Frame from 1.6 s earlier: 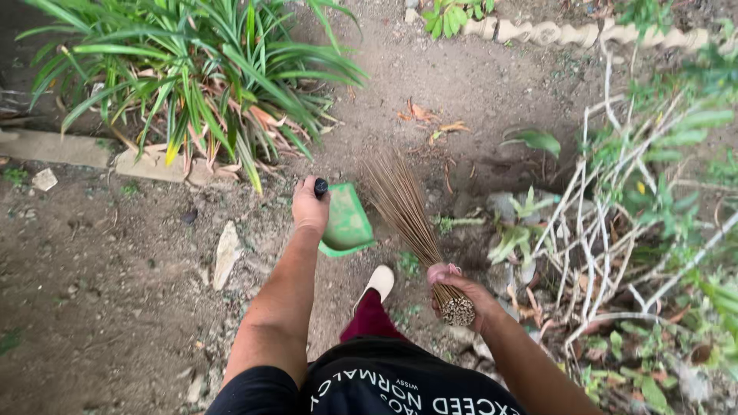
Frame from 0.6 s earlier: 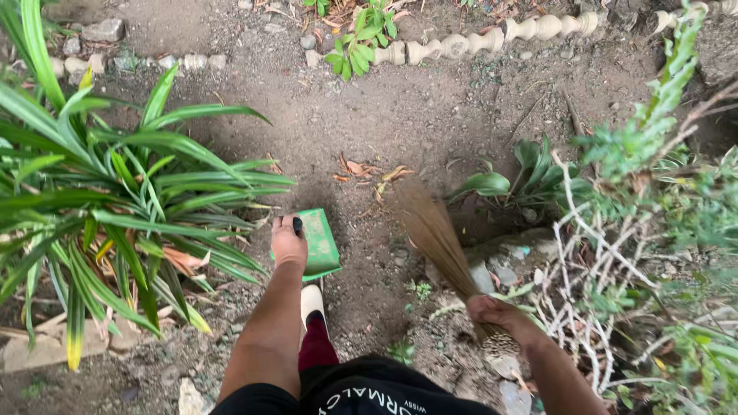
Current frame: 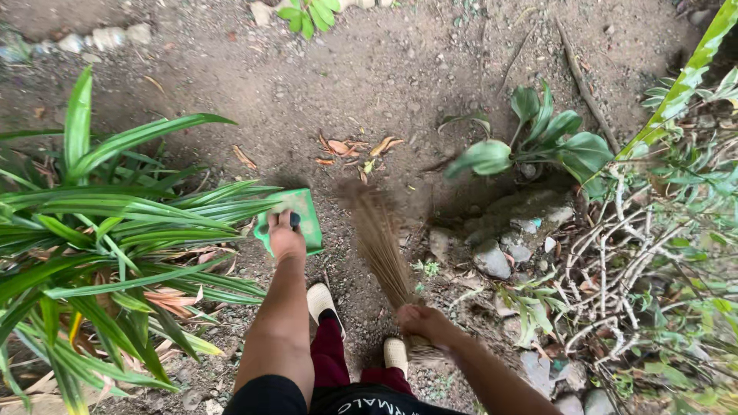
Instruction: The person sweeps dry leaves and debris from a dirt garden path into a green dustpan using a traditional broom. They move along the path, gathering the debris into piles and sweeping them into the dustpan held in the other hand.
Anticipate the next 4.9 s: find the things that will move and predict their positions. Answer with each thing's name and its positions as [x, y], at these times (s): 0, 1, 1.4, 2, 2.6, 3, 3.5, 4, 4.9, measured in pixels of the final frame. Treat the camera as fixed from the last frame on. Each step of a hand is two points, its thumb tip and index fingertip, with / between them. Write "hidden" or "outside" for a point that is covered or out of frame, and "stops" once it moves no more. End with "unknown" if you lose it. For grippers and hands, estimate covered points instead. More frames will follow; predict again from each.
green dustpan with black handle: [295, 221] [292, 212] [270, 224] [301, 217] [318, 211] [299, 219] [292, 246] [294, 253] [295, 278]
brown stick broom: [386, 265] [393, 264] [341, 275] [443, 167] [417, 213] [407, 130] [371, 227] [415, 180] [373, 248]
pile of dry brown leaves: [355, 151] [355, 151] [355, 151] [355, 151] [332, 152] [326, 159] [314, 204] [291, 244] [288, 268]
left hand: [297, 225]/[291, 209] [279, 220]/[271, 205] [267, 238]/[256, 222] [282, 234]/[269, 225] [304, 227]/[293, 222] [284, 248]/[272, 246] [286, 267]/[276, 264] [288, 279]/[282, 272] [286, 301]/[281, 296]
right hand: [406, 327]/[409, 312] [434, 326]/[433, 321] [351, 307]/[350, 316] [457, 209]/[458, 212] [475, 246]/[467, 241] [438, 167]/[436, 163] [430, 251]/[415, 231] [435, 220]/[435, 216] [412, 286]/[408, 272]

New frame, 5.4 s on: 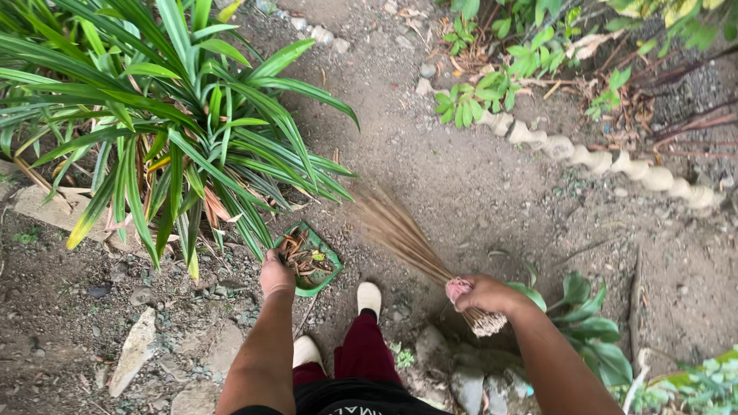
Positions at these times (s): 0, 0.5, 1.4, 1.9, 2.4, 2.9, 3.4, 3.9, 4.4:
green dustpan with black handle: [307, 259] [304, 240] [307, 239] [273, 284] [241, 320] [248, 317] [254, 311] [255, 313] [257, 323]
brown stick broom: [420, 254] [392, 257] [373, 223] [413, 216] [348, 302] [318, 238] [314, 240] [329, 262] [353, 269]
pile of dry brown leaves: [302, 255] [302, 234] [304, 239] [271, 284] [243, 308] [247, 314] [254, 311] [256, 312] [258, 321]
left hand: [283, 264]/[278, 254] [292, 251]/[287, 245] [295, 266]/[278, 266] [255, 304]/[241, 304] [249, 324]/[236, 320] [245, 337]/[228, 337] [241, 333]/[228, 340] [253, 341]/[238, 349] [260, 352]/[247, 361]
right hand: [456, 308]/[452, 291] [436, 298]/[433, 292] [416, 255]/[412, 246] [450, 247]/[450, 243] [425, 322]/[412, 306] [363, 265]/[357, 250] [381, 234]/[357, 216] [391, 259]/[373, 245] [404, 277]/[395, 272]

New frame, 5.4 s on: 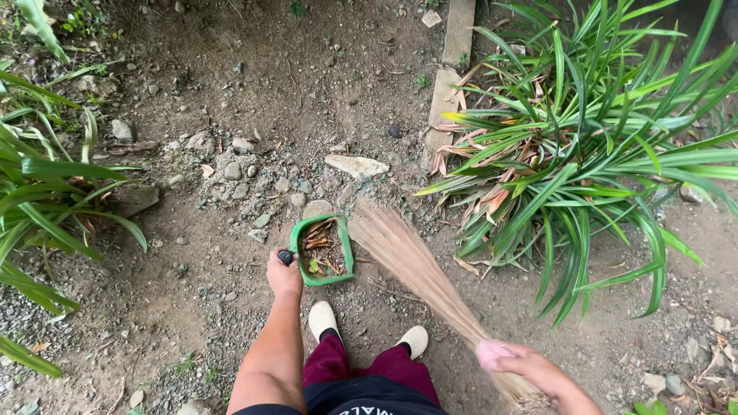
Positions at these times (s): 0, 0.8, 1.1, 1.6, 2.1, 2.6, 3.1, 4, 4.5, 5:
green dustpan with black handle: [322, 249] [251, 249] [252, 246] [249, 219] [239, 231] [186, 284] [169, 331] [122, 364] [73, 377] outside
brown stick broom: [432, 290] [352, 168] [333, 115] [346, 131] [309, 158] [254, 177] [228, 167] [184, 272] [137, 216] [25, 283]
pile of dry brown leaves: [321, 247] [249, 247] [249, 244] [246, 219] [236, 232] [181, 286] [165, 333] [118, 367] [69, 380] outside
left hand: [296, 256]/[284, 251] [216, 278]/[201, 281] [214, 285]/[203, 294] [233, 260]/[221, 271] [210, 285]/[204, 299] [173, 321]/[166, 336] [148, 371]/[140, 390] [118, 391]/[108, 404] [51, 414]/outside outside
right hand: [492, 360]/[482, 345] [417, 213]/[406, 206] [374, 155]/[372, 144] [426, 127]/[407, 122] [387, 152]/[367, 144] [302, 191]/[300, 181] [286, 189]/[280, 175] [237, 283]/[240, 278] [188, 222]/[193, 224] [65, 279]/[83, 278]

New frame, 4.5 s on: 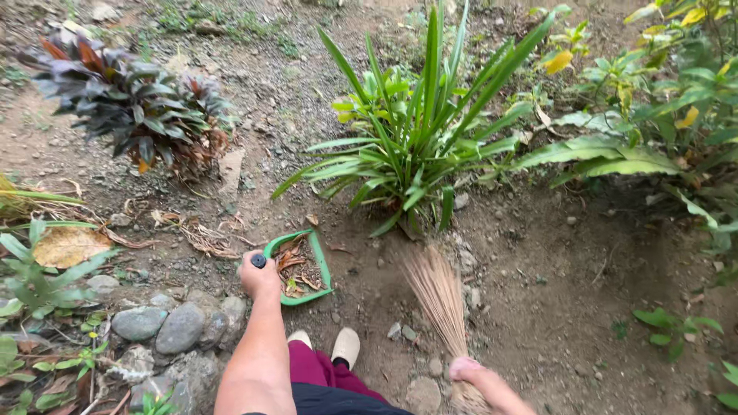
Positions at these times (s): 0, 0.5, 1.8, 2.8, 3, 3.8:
green dustpan with black handle: [297, 267] [273, 225] [230, 181] [257, 159] [258, 160] [242, 182]
brown stick broom: [446, 317] [387, 256] [309, 156] [328, 47] [285, 54] [303, 131]
pile of dry brown leaves: [295, 265] [270, 224] [229, 179] [255, 158] [254, 158] [240, 182]
left hand: [271, 261]/[261, 255] [228, 231]/[216, 227] [212, 197]/[201, 198] [248, 192]/[233, 194] [252, 193]/[236, 194] [237, 205]/[222, 205]
right hand: [454, 370]/[450, 369] [397, 290]/[395, 295] [368, 169]/[360, 163] [375, 60]/[364, 51] [325, 77]/[316, 66] [341, 149]/[343, 151]

